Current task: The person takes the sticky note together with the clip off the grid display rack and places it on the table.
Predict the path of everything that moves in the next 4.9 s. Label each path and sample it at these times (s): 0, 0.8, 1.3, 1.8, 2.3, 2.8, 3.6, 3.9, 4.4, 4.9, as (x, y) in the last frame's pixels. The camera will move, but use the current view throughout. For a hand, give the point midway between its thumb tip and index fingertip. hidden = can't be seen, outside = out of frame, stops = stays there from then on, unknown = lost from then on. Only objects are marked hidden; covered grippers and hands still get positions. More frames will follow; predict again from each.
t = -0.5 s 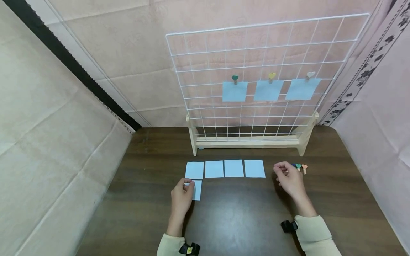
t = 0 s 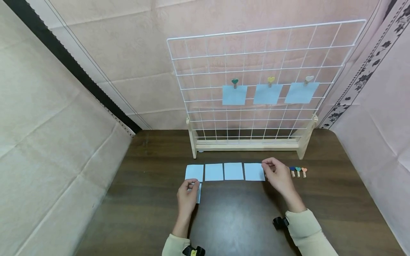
light blue sticky note: (234, 95) (234, 95) (234, 95) (234, 95) (234, 95) (234, 96) (233, 100) (232, 101) (230, 102) (227, 107)
teal heart wooden clip: (235, 83) (235, 83) (235, 83) (235, 83) (235, 83) (235, 82) (238, 81) (242, 80) (249, 83) (258, 88)
left hand: (197, 182) (204, 159) (209, 140) (214, 122) (218, 104) (224, 98) (222, 103) (221, 104) (218, 106) (216, 112)
right hand: (261, 163) (247, 139) (244, 116) (242, 91) (234, 78) (231, 80) (235, 79) (239, 78) (246, 80) (256, 86)

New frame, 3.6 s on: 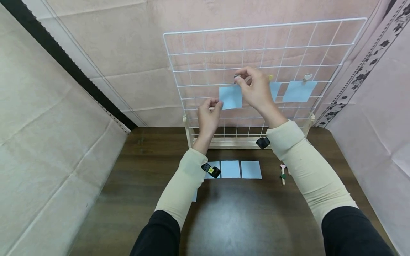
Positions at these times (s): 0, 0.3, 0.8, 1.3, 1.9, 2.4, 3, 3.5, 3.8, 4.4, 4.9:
light blue sticky note: (231, 97) (229, 99) (227, 100) (225, 106) (224, 116) (220, 125) (215, 138) (213, 153) (212, 159) (212, 172) (213, 181)
teal heart wooden clip: (236, 78) (240, 78) (247, 81) (257, 87) (266, 99) (278, 112) (286, 131) (289, 148) (292, 157) (291, 168) (291, 176)
left hand: (220, 101) (218, 102) (216, 104) (213, 110) (212, 119) (208, 129) (205, 140) (203, 155) (202, 162) (203, 173) (203, 182)
right hand: (233, 76) (237, 75) (244, 77) (254, 84) (263, 97) (274, 109) (285, 128) (289, 144) (291, 153) (290, 164) (290, 173)

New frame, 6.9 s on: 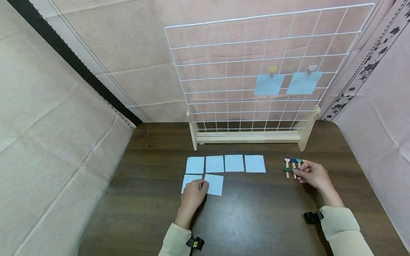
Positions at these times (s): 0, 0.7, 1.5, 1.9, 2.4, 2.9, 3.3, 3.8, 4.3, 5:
left hand: (206, 183) (212, 184) (223, 169) (230, 143) (239, 122) (244, 104) (247, 96) (254, 89) (259, 90) (253, 92)
right hand: (296, 172) (293, 166) (288, 134) (283, 108) (280, 86) (277, 73) (273, 67) stops

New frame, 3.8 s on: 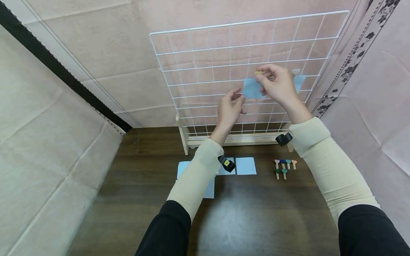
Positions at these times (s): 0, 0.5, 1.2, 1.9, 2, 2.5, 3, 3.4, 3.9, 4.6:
light blue sticky note: (254, 88) (256, 90) (252, 92) (245, 97) (244, 99) (246, 107) (243, 117) (238, 125) (233, 135) (230, 149)
yellow heart wooden clip: (259, 73) (260, 75) (261, 74) (270, 76) (272, 77) (283, 86) (289, 95) (289, 105) (292, 117) (300, 134)
left hand: (241, 92) (246, 93) (240, 96) (233, 102) (232, 103) (234, 111) (231, 122) (226, 129) (223, 139) (220, 152)
right hand: (255, 72) (257, 74) (258, 72) (267, 74) (269, 75) (279, 84) (285, 94) (284, 104) (288, 115) (296, 132)

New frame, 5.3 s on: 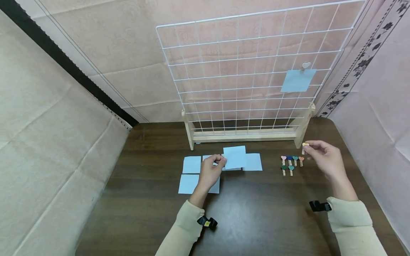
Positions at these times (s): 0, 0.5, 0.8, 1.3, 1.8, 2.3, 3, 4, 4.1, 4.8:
light blue sticky note: (234, 157) (232, 167) (232, 174) (233, 180) (233, 183) (233, 181) (237, 182) stops
yellow heart wooden clip: (305, 146) (302, 157) (301, 163) (299, 168) stops
left hand: (224, 160) (223, 171) (223, 175) (221, 183) (218, 185) (218, 185) (219, 185) (231, 170) (233, 167) (243, 140)
right hand: (303, 145) (301, 154) (298, 159) (298, 166) (298, 166) (297, 168) (296, 167) (298, 156) (299, 152) (300, 117)

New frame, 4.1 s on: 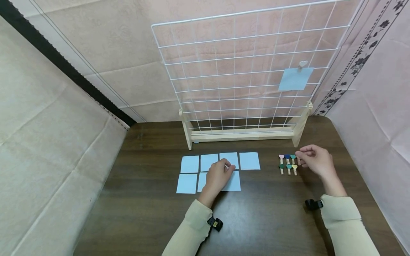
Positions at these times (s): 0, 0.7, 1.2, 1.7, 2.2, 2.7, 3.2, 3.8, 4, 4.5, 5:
light blue sticky note: (295, 79) (295, 79) (295, 79) (295, 79) (295, 79) (296, 82) (295, 83) (288, 87) (284, 89) (277, 97) (271, 105)
white heart wooden clip: (302, 65) (302, 65) (302, 65) (302, 65) (302, 65) (303, 65) (304, 65) (308, 65) (312, 67) (314, 75) (315, 95)
left hand: (231, 167) (241, 139) (256, 119) (268, 95) (278, 84) (284, 85) (284, 86) (276, 91) (271, 94) (265, 102) (259, 109)
right hand: (296, 151) (297, 116) (305, 86) (307, 62) (299, 61) (301, 62) (303, 61) (307, 59) (310, 60) (313, 71) (313, 92)

